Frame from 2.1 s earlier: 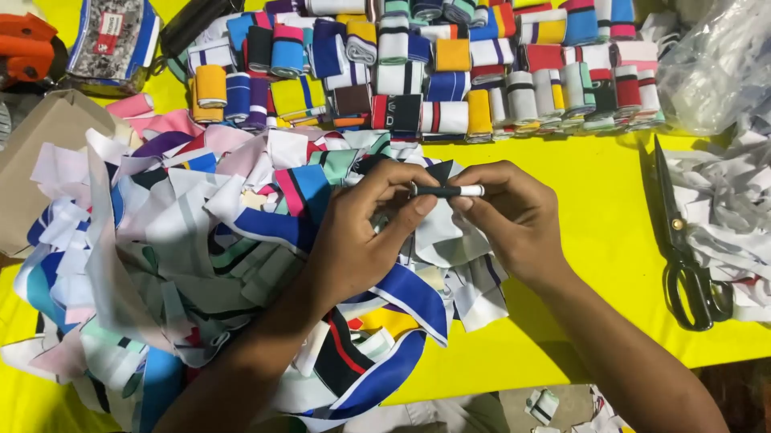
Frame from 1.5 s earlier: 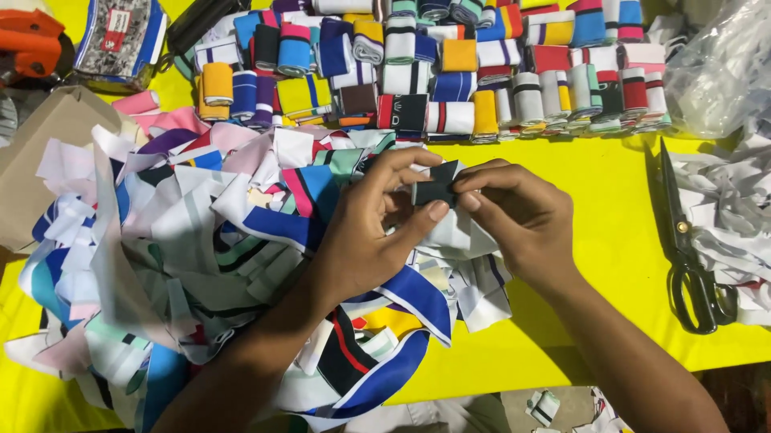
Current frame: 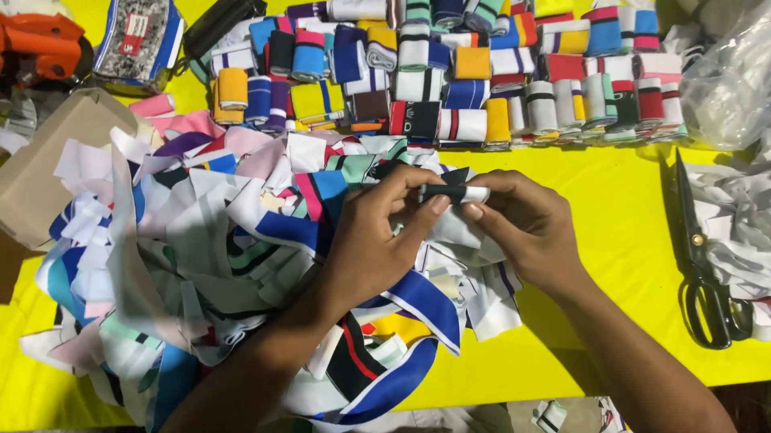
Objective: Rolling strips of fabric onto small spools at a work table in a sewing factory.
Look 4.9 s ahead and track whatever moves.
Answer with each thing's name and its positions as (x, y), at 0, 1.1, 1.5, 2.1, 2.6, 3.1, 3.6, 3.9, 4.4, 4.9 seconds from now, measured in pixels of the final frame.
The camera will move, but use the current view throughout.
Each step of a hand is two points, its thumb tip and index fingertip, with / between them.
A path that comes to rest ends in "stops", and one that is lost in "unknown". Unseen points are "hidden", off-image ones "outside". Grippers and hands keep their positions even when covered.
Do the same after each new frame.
black and white fabric strip roll: (454, 194) (469, 204) (450, 204) (463, 198) stops
left hand: (443, 203)/(441, 187) (435, 208)/(460, 199) (479, 262)/(456, 149) (445, 208)/(439, 195) (452, 220)/(450, 201) (450, 219)/(451, 202) (447, 215)/(456, 196) (423, 211)/(456, 203) (444, 213)/(448, 183) (450, 213)/(454, 200)
right hand: (468, 212)/(462, 188) (495, 208)/(485, 189) (466, 214)/(465, 195) (471, 212)/(480, 184) (478, 206)/(470, 189) (476, 209)/(471, 196) (482, 206)/(476, 186) (489, 209)/(485, 191) (477, 207)/(473, 178) (471, 210)/(464, 189)

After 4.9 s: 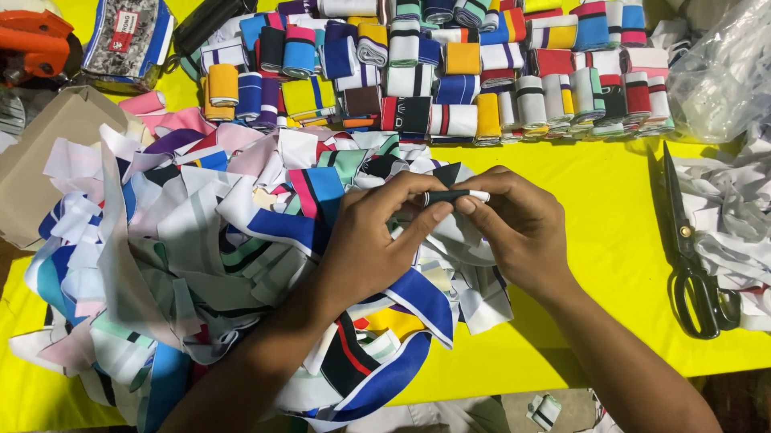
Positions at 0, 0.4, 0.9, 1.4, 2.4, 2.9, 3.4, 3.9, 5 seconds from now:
left hand: (442, 205)/(446, 192) (446, 211)/(448, 189) (414, 200)/(443, 196) (436, 204)/(439, 175) (443, 203)/(448, 194) (443, 206)/(451, 189) (418, 191)/(443, 187) (442, 202)/(438, 190) (442, 208)/(444, 190)
right hand: (464, 203)/(457, 182) (468, 202)/(461, 181) (481, 206)/(476, 187) (468, 203)/(471, 161) (468, 199)/(460, 182) (469, 201)/(463, 179) (489, 210)/(470, 192) (465, 202)/(460, 167) (479, 205)/(470, 186)

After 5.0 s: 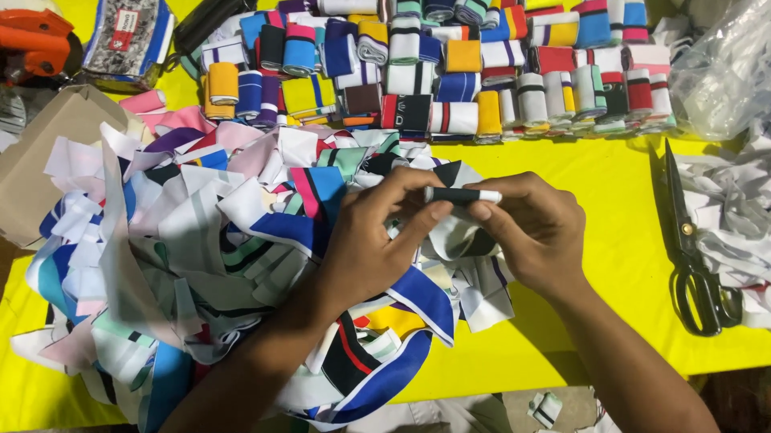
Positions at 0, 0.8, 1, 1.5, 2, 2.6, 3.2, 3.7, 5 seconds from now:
black and white fabric strip roll: (463, 195) (528, 115) (527, 118) (451, 187) (452, 195) (435, 207) (449, 195) stops
left hand: (441, 208)/(443, 190) (416, 248)/(444, 212) (406, 216)/(418, 191) (435, 202)/(426, 186) (411, 195)/(437, 162) (445, 215)/(428, 188) (433, 202)/(441, 193) (430, 204)/(443, 190) (441, 210)/(445, 197)
right hand: (478, 205)/(469, 186) (548, 141)/(555, 126) (547, 140)/(552, 125) (460, 199)/(456, 178) (479, 208)/(464, 184) (452, 213)/(438, 192) (465, 205)/(454, 182) stops

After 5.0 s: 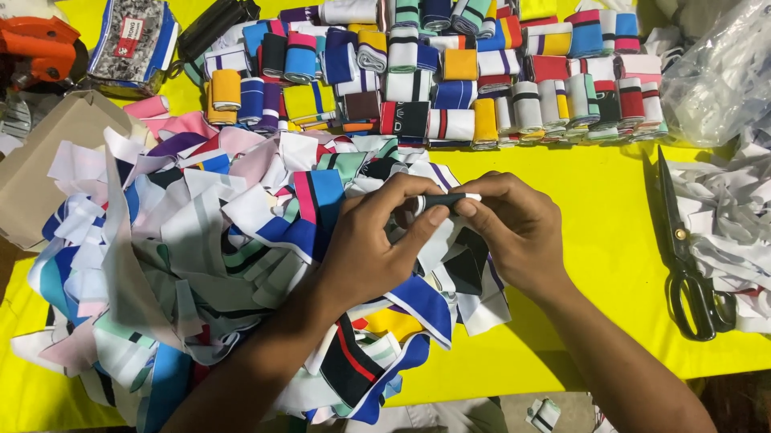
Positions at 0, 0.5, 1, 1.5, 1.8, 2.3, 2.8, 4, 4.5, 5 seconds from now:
left hand: (439, 209)/(443, 196) (433, 208)/(440, 192) (403, 193)/(430, 163) (430, 205)/(434, 188) (435, 204)/(438, 189) (437, 211)/(442, 188) (419, 203)/(438, 191) (432, 200)/(438, 196) (431, 198)/(443, 185) (433, 204)/(435, 175)
right hand: (465, 205)/(455, 188) (465, 209)/(458, 185) (476, 208)/(468, 183) (466, 207)/(468, 178) (459, 203)/(450, 182) (465, 206)/(455, 187) (466, 208)/(469, 184) (459, 215)/(452, 180) (464, 211)/(461, 184) (455, 212)/(452, 173)

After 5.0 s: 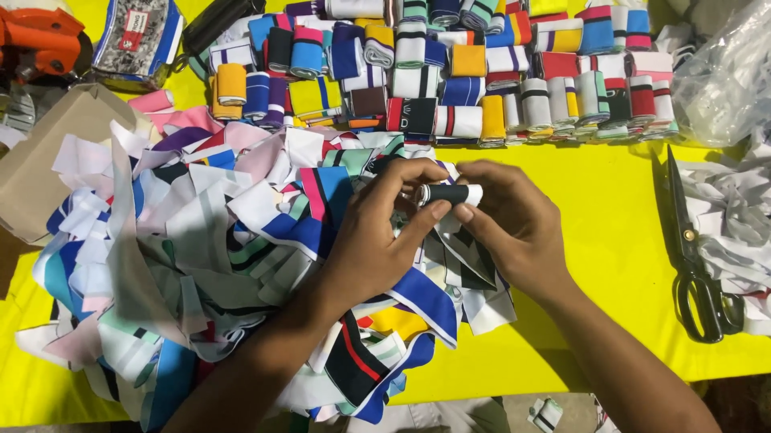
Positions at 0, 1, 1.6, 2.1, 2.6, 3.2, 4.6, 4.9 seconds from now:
black and white fabric strip roll: (451, 194) (458, 194) (459, 197) (451, 196) (460, 196) (459, 189) (500, 142) (458, 178)
left hand: (442, 202)/(444, 172) (441, 208)/(446, 186) (428, 216)/(436, 177) (450, 213)/(441, 192) (417, 215)/(442, 188) (445, 199)/(444, 191) (446, 219)/(448, 174) (439, 193)/(433, 151)
right hand: (464, 210)/(461, 171) (465, 209)/(463, 181) (479, 210)/(472, 182) (468, 204)/(467, 175) (486, 203)/(493, 172) (475, 202)/(470, 173) (518, 155)/(522, 133) (469, 194)/(466, 170)

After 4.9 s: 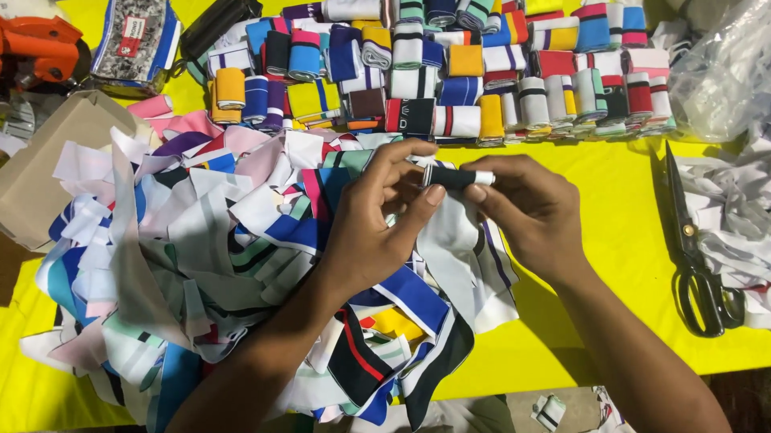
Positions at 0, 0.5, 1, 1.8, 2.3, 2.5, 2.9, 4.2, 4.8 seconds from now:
black and white fabric strip roll: (458, 178) (453, 186) (449, 188) stops
left hand: (439, 193)/(433, 152) (446, 209)/(438, 154) (441, 199)/(438, 176) (444, 205)/(448, 183) (453, 222)/(452, 173) (447, 207)/(439, 187) (445, 205)/(443, 184) (417, 187)/(450, 181) (445, 206)/(443, 184)
right hand: (469, 194)/(465, 170) (477, 202)/(470, 175) (467, 200)/(470, 169) (467, 203)/(464, 177) (474, 211)/(471, 185) (472, 203)/(470, 172) (468, 201)/(462, 178) (468, 204)/(464, 182) (467, 201)/(461, 185)

